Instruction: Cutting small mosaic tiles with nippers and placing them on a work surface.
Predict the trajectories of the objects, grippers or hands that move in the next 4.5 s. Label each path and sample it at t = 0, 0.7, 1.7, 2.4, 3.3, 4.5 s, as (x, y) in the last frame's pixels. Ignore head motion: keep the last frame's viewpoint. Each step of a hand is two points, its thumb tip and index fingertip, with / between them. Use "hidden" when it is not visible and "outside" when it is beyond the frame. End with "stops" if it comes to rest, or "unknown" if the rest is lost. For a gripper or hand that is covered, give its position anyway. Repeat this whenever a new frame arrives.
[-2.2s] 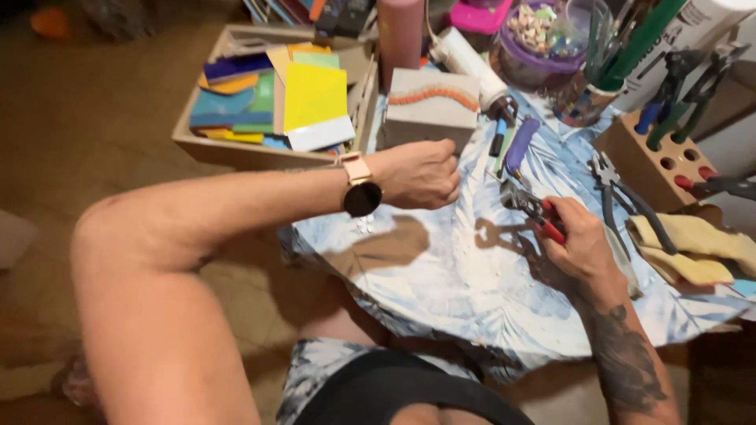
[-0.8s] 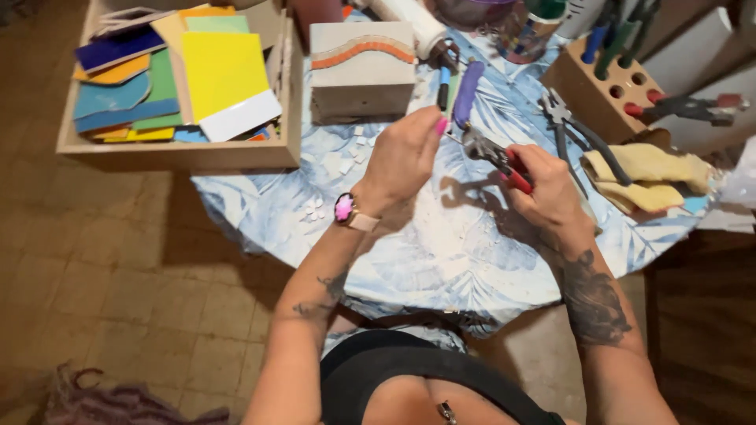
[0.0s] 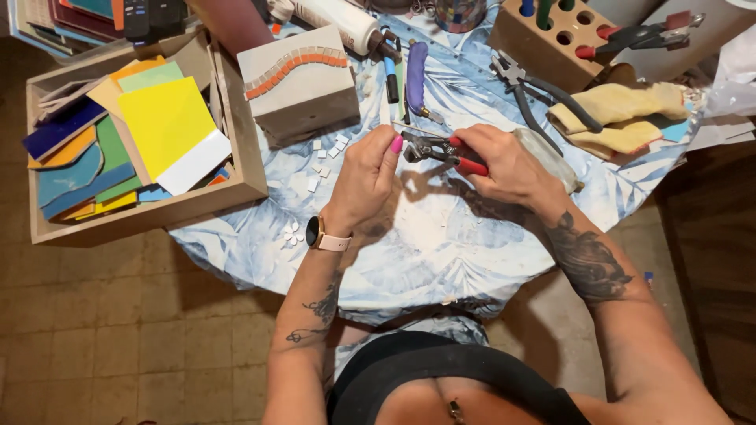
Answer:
small white tile piece: (404, 145) (405, 149) (404, 153) (399, 165) (402, 157) (404, 157)
left hand: (396, 141)/(398, 157) (396, 144)/(396, 159) (396, 148)/(399, 162) (393, 160)/(393, 171) (396, 151)/(397, 163) (398, 151)/(400, 166)
right hand: (462, 170)/(452, 139) (462, 173)/(449, 143) (464, 173)/(454, 157) (462, 183)/(445, 153) (461, 179)/(449, 154) (463, 172)/(460, 158)

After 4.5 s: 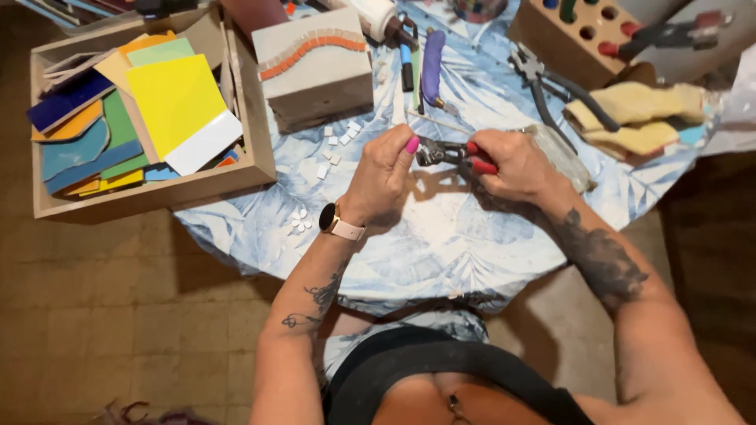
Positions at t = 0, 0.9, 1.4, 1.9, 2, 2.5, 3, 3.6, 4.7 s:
right hand: (474, 167)/(473, 152) (475, 177)/(459, 143) (477, 171)/(472, 156) (475, 178)/(458, 144) (477, 179)/(457, 143) (477, 172)/(468, 155) (473, 176)/(456, 140) stops

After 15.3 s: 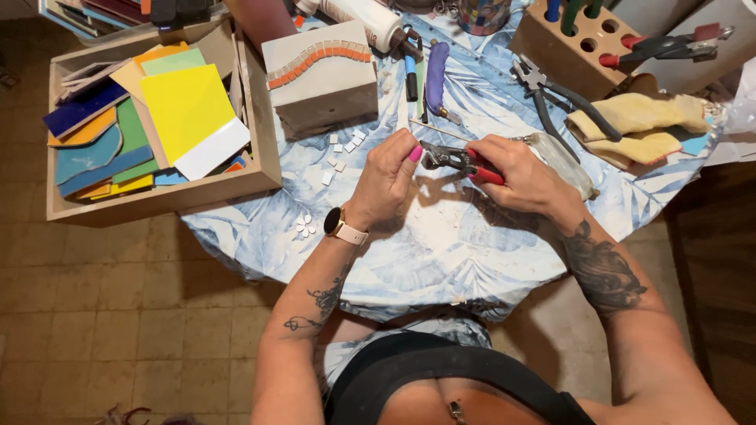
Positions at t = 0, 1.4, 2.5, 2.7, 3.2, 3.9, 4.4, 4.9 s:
red-handled tile nippers: (464, 162) (466, 163) (513, 127) (495, 140) (483, 157) (488, 147) (478, 140) (459, 165)
small white tile piece: (423, 155) (424, 155) (447, 176) (455, 179) (452, 183) (452, 178) (426, 157) (415, 151)
left hand: (418, 150)/(417, 163) (417, 150)/(417, 164) (445, 172)/(440, 184) (450, 173)/(444, 188) (446, 169)/(445, 187) (443, 168)/(443, 188) (421, 152)/(425, 173) (410, 145)/(405, 162)
right hand: (477, 180)/(464, 151) (478, 181)/(465, 154) (474, 166)/(478, 149) (460, 181)/(467, 157) (448, 189)/(453, 169) (451, 186)/(459, 163) (466, 171)/(469, 155) (469, 186)/(459, 162)

